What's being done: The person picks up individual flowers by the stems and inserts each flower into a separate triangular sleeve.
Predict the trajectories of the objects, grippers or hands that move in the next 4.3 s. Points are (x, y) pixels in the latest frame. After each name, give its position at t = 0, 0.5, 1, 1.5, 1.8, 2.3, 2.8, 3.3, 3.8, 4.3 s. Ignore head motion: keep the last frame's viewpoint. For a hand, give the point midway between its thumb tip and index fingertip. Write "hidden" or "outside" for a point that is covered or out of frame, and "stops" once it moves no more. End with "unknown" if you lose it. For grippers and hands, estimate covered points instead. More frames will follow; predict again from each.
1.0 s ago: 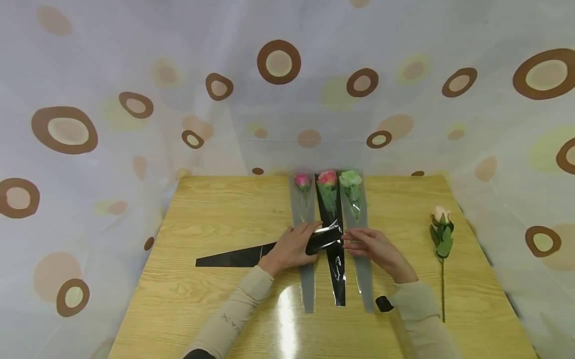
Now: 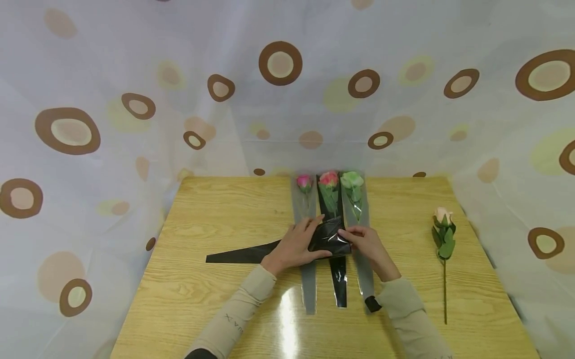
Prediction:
black triangular flower sleeve: (270, 250) (277, 243) (277, 246) (273, 252) (272, 252) (275, 245) (278, 243) stops

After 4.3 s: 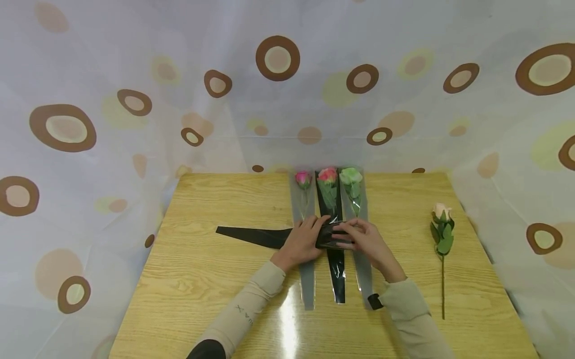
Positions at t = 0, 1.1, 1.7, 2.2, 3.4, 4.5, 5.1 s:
peach rose with leafy stem: (443, 242) (443, 242) (444, 240) (443, 243) (418, 202) (417, 197) (393, 207)
right hand: (345, 223) (408, 226) (449, 239) (443, 255) (411, 217) (400, 199) (376, 210)

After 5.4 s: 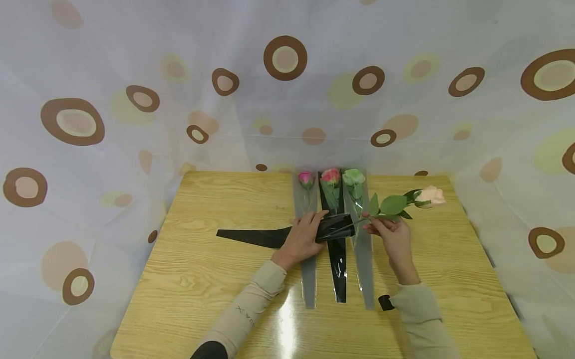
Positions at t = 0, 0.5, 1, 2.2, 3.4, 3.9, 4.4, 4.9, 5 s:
black triangular flower sleeve: (280, 237) (279, 238) (280, 238) (281, 241) (282, 244) (282, 245) (282, 244) (283, 250) (283, 250)
peach rose with leafy stem: (385, 210) (375, 213) (368, 217) (357, 220) (347, 226) (344, 228) (340, 231) (344, 227) (346, 227)
right hand: (374, 212) (367, 210) (369, 213) (363, 217) (357, 221) (354, 222) (351, 226) (366, 219) (367, 219)

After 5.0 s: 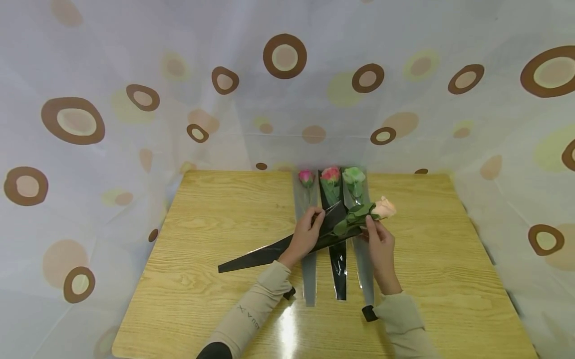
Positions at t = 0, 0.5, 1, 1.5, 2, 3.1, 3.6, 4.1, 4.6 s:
peach rose with leafy stem: (346, 225) (347, 227) (346, 228) (339, 229) (334, 231) (330, 234) stops
right hand: (367, 217) (371, 217) (370, 218) (362, 220) (360, 223) (367, 222) (364, 227) (361, 231) (362, 232)

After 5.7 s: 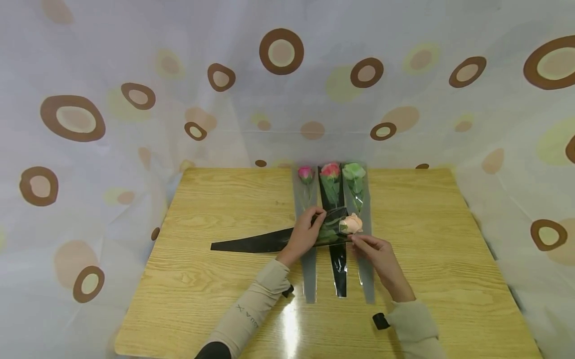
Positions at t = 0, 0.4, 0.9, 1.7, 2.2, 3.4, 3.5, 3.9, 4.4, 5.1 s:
left hand: (332, 213) (331, 213) (333, 214) (336, 216) (338, 217) (341, 218) (341, 218) (342, 220) (340, 218) (336, 219)
right hand: (355, 235) (354, 235) (365, 231) (368, 228) (366, 229) (360, 229) (360, 230) (354, 231) (354, 233) (354, 243)

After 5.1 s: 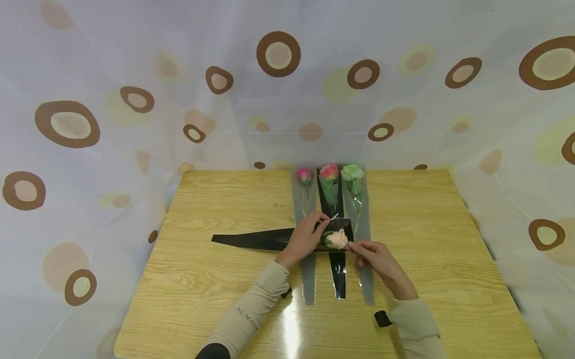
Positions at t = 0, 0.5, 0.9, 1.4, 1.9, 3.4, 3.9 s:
black triangular flower sleeve: (283, 239) (282, 241) (282, 241) (281, 243) (279, 242) (281, 219) (270, 222)
peach rose with leafy stem: (323, 240) (323, 240) (324, 241) (324, 240) (323, 240) (300, 196) (276, 187)
left hand: (335, 220) (334, 220) (335, 221) (335, 219) (338, 219) (300, 201) (284, 195)
right hand: (352, 244) (356, 240) (353, 236) (355, 236) (357, 233) (368, 210) (366, 215)

